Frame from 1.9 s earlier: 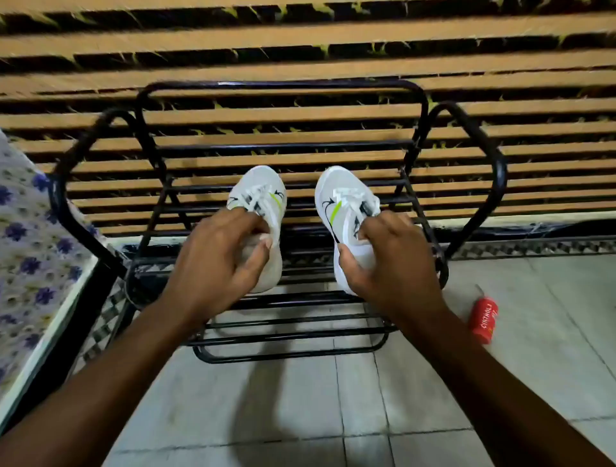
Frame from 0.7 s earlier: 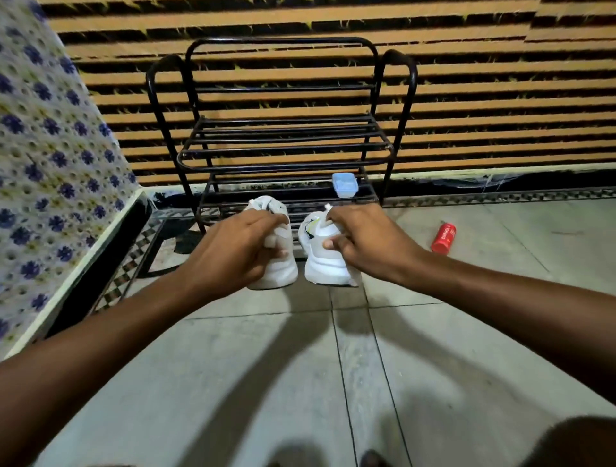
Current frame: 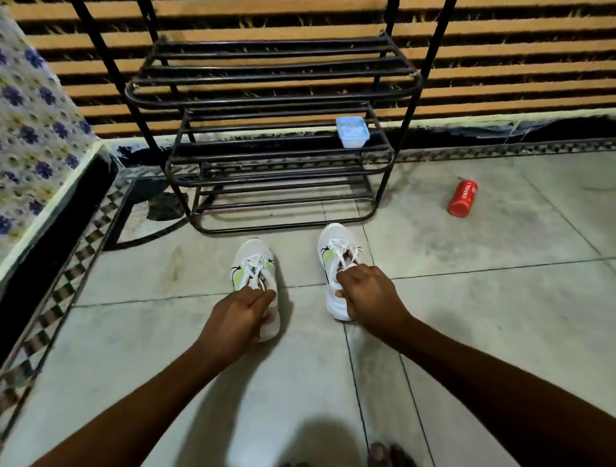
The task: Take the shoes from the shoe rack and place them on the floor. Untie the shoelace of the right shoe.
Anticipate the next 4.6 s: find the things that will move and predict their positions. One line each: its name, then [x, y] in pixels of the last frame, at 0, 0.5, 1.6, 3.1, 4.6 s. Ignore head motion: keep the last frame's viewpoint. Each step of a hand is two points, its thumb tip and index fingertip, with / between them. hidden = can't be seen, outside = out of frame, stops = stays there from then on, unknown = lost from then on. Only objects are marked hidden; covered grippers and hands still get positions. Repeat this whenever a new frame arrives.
white shoelace: [343, 254] [344, 258] [348, 256] [343, 262] [318, 244]
left hand: [256, 329]/[269, 298] [282, 280]/[270, 289] [331, 257]/[342, 257] [341, 256]/[344, 253] [285, 216]/[287, 207]
right hand: [349, 299]/[348, 294] [360, 275]/[358, 267] [357, 274]/[351, 265] [362, 278]/[360, 282] [357, 282]/[357, 280]

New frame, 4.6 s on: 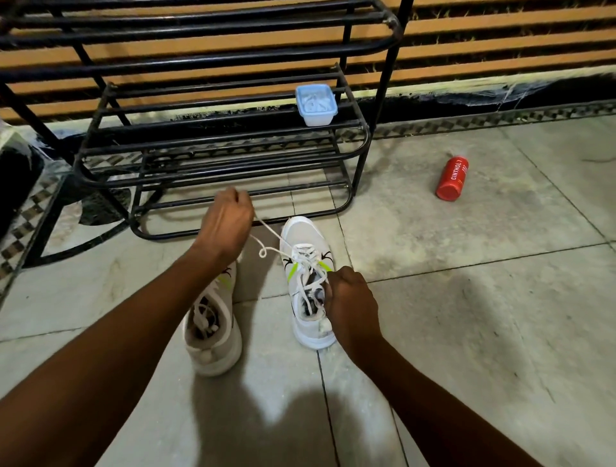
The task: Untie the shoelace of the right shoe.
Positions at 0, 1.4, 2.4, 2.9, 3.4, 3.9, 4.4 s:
white shoelace: [282, 247] [297, 259] [307, 267] [299, 268] [305, 265] [314, 264] [304, 271]
left hand: [239, 216]/[241, 205] [257, 232]/[269, 223] [313, 265]/[308, 268] [279, 261]/[274, 263] [311, 301]/[310, 256] [306, 303]/[300, 260] [308, 305]/[298, 275]
right hand: [330, 292]/[331, 289] [327, 287]/[327, 276] [327, 291]/[328, 285] [326, 288]/[329, 285] [318, 278]/[303, 259] [326, 259]/[322, 259] [313, 286]/[314, 278]

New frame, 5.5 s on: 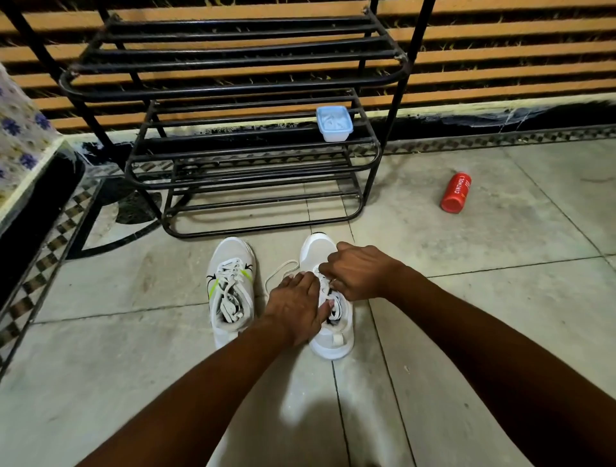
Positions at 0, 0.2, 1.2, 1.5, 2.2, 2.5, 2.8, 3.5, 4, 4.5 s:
white shoelace: [321, 277] [325, 276] [338, 273] [331, 278] [352, 266] [335, 276] [333, 273] [339, 273] [332, 274] [338, 272]
right hand: [330, 279]/[329, 273] [330, 281]/[332, 273] [359, 242]/[353, 255] [337, 273]/[343, 272] [391, 238]/[387, 239] [347, 268]/[352, 267] [342, 262]/[347, 272] [338, 233]/[345, 245] [349, 263]/[345, 269] [349, 253]/[349, 254]

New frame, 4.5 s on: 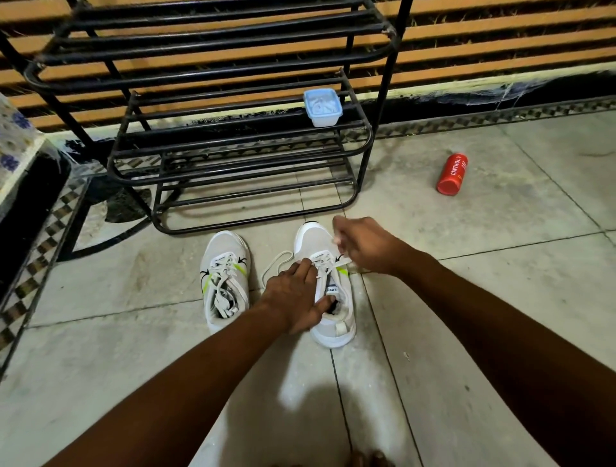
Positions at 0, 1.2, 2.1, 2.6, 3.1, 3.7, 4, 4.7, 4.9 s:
white shoelace: [332, 262] [337, 265] [328, 264] [326, 259] [322, 263] [313, 259] [324, 263] stops
left hand: [331, 295]/[312, 273] [327, 280]/[314, 270] [318, 264]/[312, 267] [320, 260]/[320, 248] [315, 245]/[319, 261] [290, 245]/[295, 246] [325, 266]/[320, 266] [316, 258]/[325, 247] [312, 263]/[322, 261]
right hand: [343, 242]/[343, 242] [356, 272]/[360, 253] [340, 282]/[340, 280] [338, 285]/[335, 273] [338, 282]/[334, 272] [337, 293]/[337, 281] [336, 293]/[337, 279] [337, 287]/[337, 279] [339, 283]/[339, 277]

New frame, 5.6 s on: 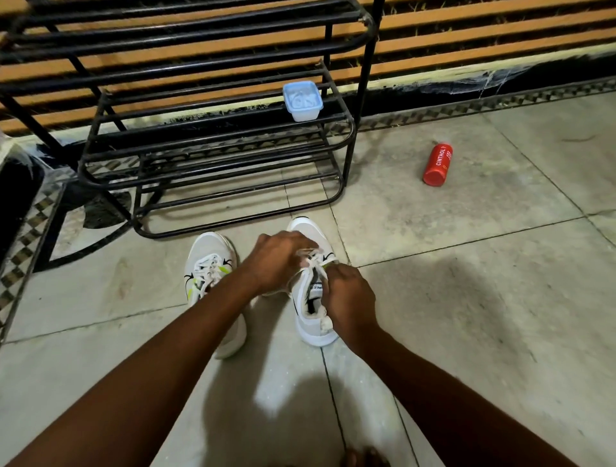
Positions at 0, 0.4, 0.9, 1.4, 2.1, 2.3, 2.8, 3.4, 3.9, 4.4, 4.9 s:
left hand: [300, 259]/[316, 246] [278, 242]/[284, 240] [301, 260]/[301, 263] [288, 257]/[284, 260] [308, 294]/[297, 252] [308, 297]/[297, 254] [312, 298]/[296, 256] [313, 295]/[299, 260] stops
right hand: [325, 296]/[327, 281] [327, 289]/[329, 277] [330, 290]/[331, 282] [327, 278]/[330, 281] [314, 265]/[313, 263] [334, 252]/[331, 249] [330, 255]/[325, 258] [325, 235]/[325, 244] [345, 229]/[351, 238] [330, 258]/[322, 241] [334, 231]/[339, 233]

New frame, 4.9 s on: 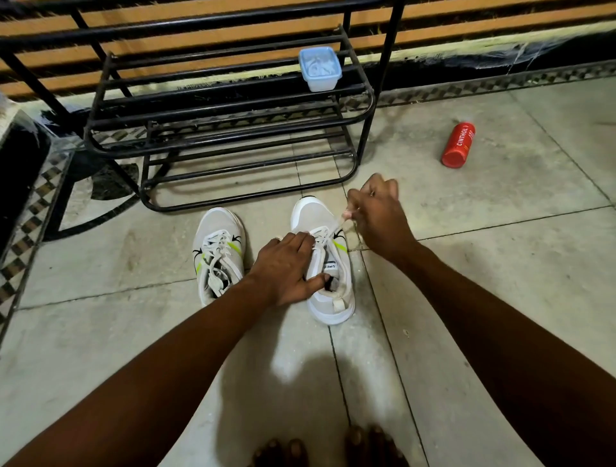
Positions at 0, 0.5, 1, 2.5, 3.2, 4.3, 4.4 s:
white shoelace: [333, 231] [332, 237] [332, 238] [344, 240] [342, 241] [324, 237] [322, 235]
left hand: [327, 275]/[310, 239] [330, 274]/[312, 241] [329, 276]/[311, 241] [332, 272]/[312, 237] [323, 254]/[307, 246] [309, 228]/[303, 228] [312, 225]/[311, 221]
right hand: [347, 210]/[353, 213] [352, 240]/[347, 237] [353, 245]/[357, 242] [349, 208]/[358, 214] [349, 230]/[355, 236] [347, 261]/[336, 244] [344, 259]/[337, 245]

